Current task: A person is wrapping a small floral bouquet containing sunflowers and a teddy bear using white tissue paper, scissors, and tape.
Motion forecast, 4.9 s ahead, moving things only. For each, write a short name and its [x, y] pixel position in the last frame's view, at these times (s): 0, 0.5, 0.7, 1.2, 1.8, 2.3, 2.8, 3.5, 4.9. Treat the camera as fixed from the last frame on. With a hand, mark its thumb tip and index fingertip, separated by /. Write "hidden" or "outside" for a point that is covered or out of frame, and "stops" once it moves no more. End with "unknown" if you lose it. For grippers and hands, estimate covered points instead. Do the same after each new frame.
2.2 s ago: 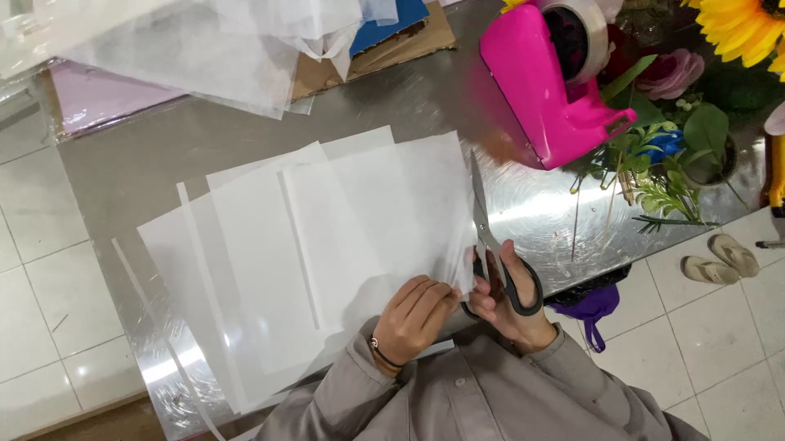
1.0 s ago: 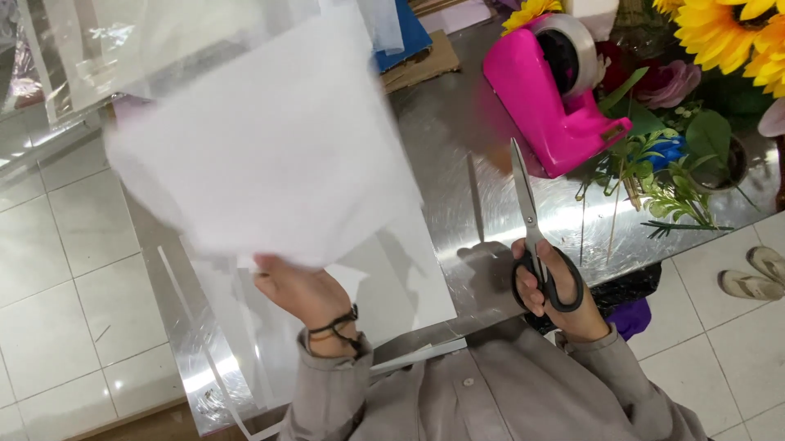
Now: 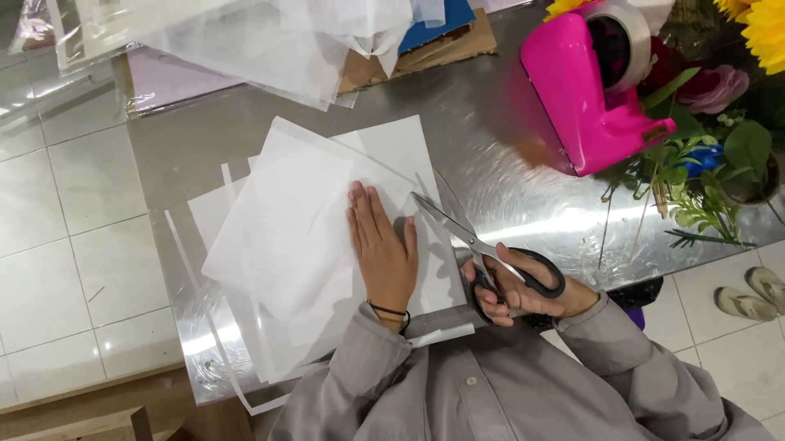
black-handled scissors: [485, 251] [464, 234] [465, 238] [458, 246] [449, 250] [437, 204] [523, 155] hidden [530, 154]
square white tissue sheet: [307, 218] [297, 216] [297, 217] [298, 226] [318, 230] [326, 230] [344, 241] [324, 192] [324, 192]
bunch of white tissue pieces: [368, 27] [368, 27] [368, 27] [368, 27] [368, 27] [368, 27] [368, 27] outside [327, 240]
left hand: [408, 215]/[369, 188] [403, 197]/[376, 184] [386, 190]/[378, 187] [400, 209]/[401, 216] [420, 251]/[418, 251] [422, 265]/[419, 261] [454, 280]/[429, 247] [396, 256]/[331, 210] [287, 243]/[245, 215]
right hand: [498, 240]/[488, 277] [492, 222]/[456, 264] [495, 228]/[459, 271] [477, 234]/[446, 279] [472, 242]/[434, 274] [458, 189]/[430, 225] [523, 180]/[546, 150] [345, 50]/[307, 29] [294, 207]/[297, 189]

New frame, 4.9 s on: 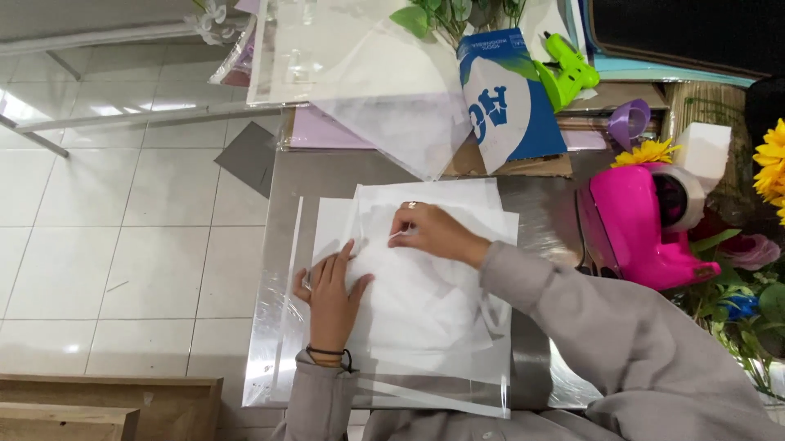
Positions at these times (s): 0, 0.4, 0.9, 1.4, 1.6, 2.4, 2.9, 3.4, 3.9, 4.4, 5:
small white tissue piece: hidden [468, 177] [514, 254] [489, 330] [485, 330] [483, 322] [471, 325] [453, 279] [444, 263] [468, 272] [453, 282]
left hand: [371, 276]/[350, 243] [355, 277]/[343, 253] [515, 289]/[514, 283] [448, 345]/[451, 353] [444, 346]/[446, 356] [422, 344]/[438, 349] [448, 310]/[456, 305] [421, 264]/[410, 247] [461, 283]/[460, 319] [462, 294]/[461, 331] [493, 298]/[496, 300]
right hand: [389, 248]/[395, 235] [537, 95]/[561, 98] [540, 326]/[548, 330] [550, 262]/[557, 255] [530, 275]/[537, 278] [568, 253]/[574, 260] [503, 350]/[506, 326] [502, 275]/[510, 283] [505, 275]/[514, 287] [486, 299]/[490, 328] [505, 334]/[507, 339]

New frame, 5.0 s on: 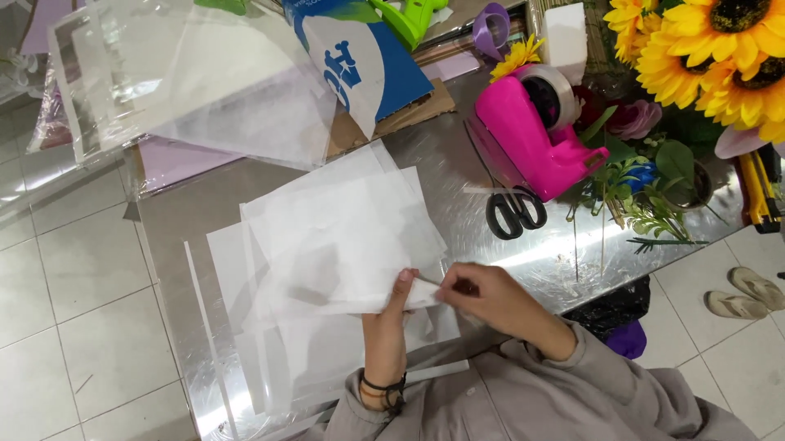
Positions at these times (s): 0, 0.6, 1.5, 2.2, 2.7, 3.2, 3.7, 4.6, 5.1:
black-handled scissors: [503, 190] [503, 190] [503, 190] [503, 190] [503, 190] [503, 190] [488, 214] [602, 192] [599, 201]
pink tape dispenser: [532, 135] [532, 135] [532, 135] [532, 135] [532, 135] [535, 132] [527, 148] [527, 148] [507, 183]
small white tissue piece: [368, 269] [373, 263] [375, 267] [376, 263] [446, 325] [474, 338] [462, 341] [428, 353] [428, 355]
left hand: [407, 273]/[416, 270] [440, 287]/[441, 293] [427, 283]/[426, 275] [419, 272]/[415, 266] [474, 305]/[470, 300] [490, 293]/[482, 297] [456, 300]/[454, 303] [418, 309]/[421, 308] [420, 312]/[423, 309]
right hand: [437, 298]/[442, 301] [444, 281]/[436, 274] [435, 291]/[432, 281] [436, 285]/[431, 273] [486, 299]/[480, 286] [553, 173]/[587, 144] [486, 218]/[493, 197] [589, 180]/[608, 160] [515, 238]/[549, 193]

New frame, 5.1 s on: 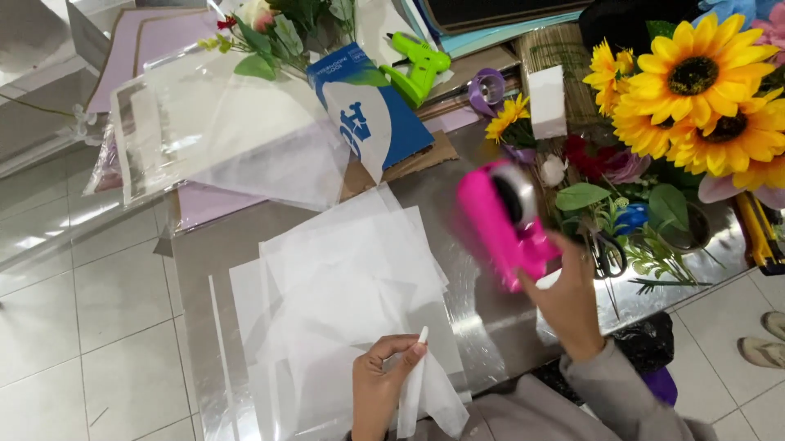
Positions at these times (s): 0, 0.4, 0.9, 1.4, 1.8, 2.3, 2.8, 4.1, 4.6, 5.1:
pink tape dispenser: [505, 224] [477, 244] stops
small white tissue piece: [429, 390] [452, 376] [468, 368] [484, 361] [498, 348] [488, 338] [480, 356] [495, 373] [492, 358] [475, 358]
left hand: [422, 346]/[426, 344] [450, 334]/[452, 332] [469, 325]/[469, 325] [482, 315]/[481, 317] [490, 301]/[488, 302] [493, 297]/[489, 293] [490, 311]/[492, 314] [496, 310]/[505, 317] [500, 303]/[488, 305] [514, 319]/[489, 291]
right hand: [515, 276]/[546, 234] [532, 252]/[528, 258] [512, 248]/[516, 254] [548, 265]/[550, 277] [529, 307]/[534, 314] [492, 289]/[490, 280] [498, 307]/[482, 267] [497, 302]/[495, 296] [488, 297]/[492, 295] [494, 298]/[496, 295]

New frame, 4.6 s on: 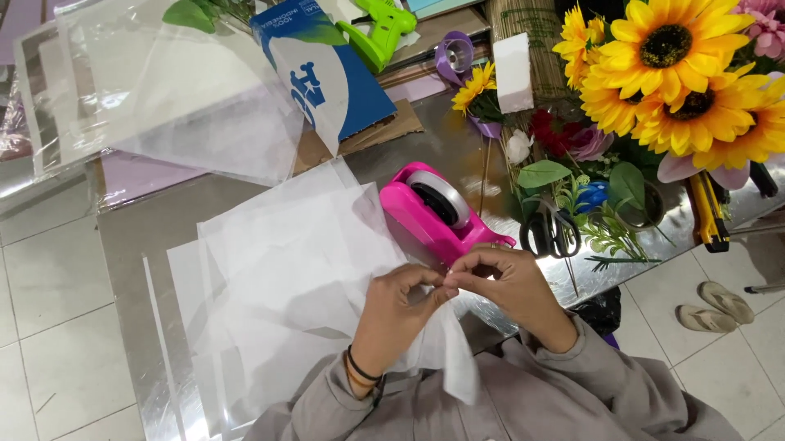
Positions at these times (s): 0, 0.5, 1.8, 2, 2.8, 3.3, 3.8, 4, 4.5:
small white tissue piece: [448, 345] [431, 346] [503, 222] [514, 154] [487, 188] stops
small white tissue piece: hidden hidden hidden [281, 302] [320, 262] [336, 297] [308, 323] [306, 312] [311, 300]
left hand: [458, 288]/[446, 291] [471, 304]/[448, 275] [301, 276]/[271, 264] [236, 297]/[232, 302] [283, 268]/[282, 258] [277, 392]/[278, 370] [266, 392]/[265, 388] [278, 378]/[271, 376] [322, 324]/[345, 350]
right hand: [446, 282]/[450, 280] [453, 284]/[454, 280] [568, 185]/[573, 195] [543, 172]/[553, 173] [363, 265]/[362, 248] [410, 368]/[406, 362] [359, 307]/[352, 283] [336, 268]/[329, 242] [343, 257]/[333, 231]

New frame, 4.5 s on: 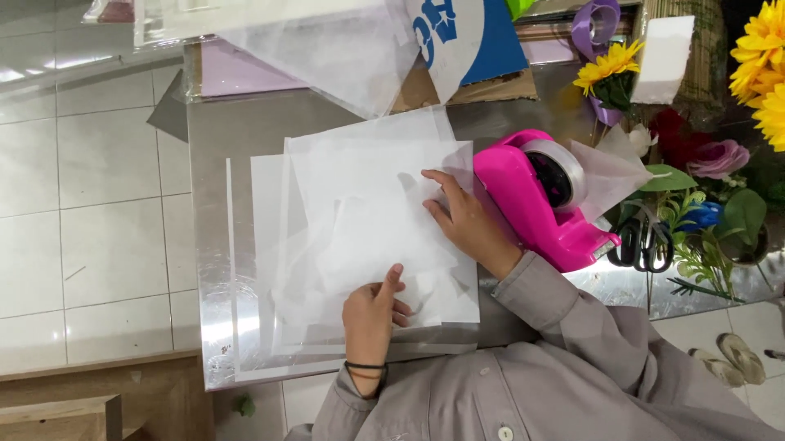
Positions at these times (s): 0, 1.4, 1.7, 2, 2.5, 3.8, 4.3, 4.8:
small white tissue piece: [386, 239] [438, 246] [441, 238] [451, 232] [453, 213] [510, 300] [484, 309] [487, 303]
left hand: [396, 264]/[407, 296] [471, 248]/[471, 239] [491, 261]/[482, 245] [495, 266]/[483, 244] [477, 257]/[459, 223] [554, 270]/[537, 263] [527, 270]/[518, 268] [527, 263]/[515, 261]
right hand: [427, 206]/[424, 176] [496, 265]/[495, 255] [494, 267]/[493, 254] [502, 264]/[501, 257] [495, 272]/[502, 254] [559, 264]/[561, 261] [593, 248]/[601, 233] [608, 242]/[612, 251]

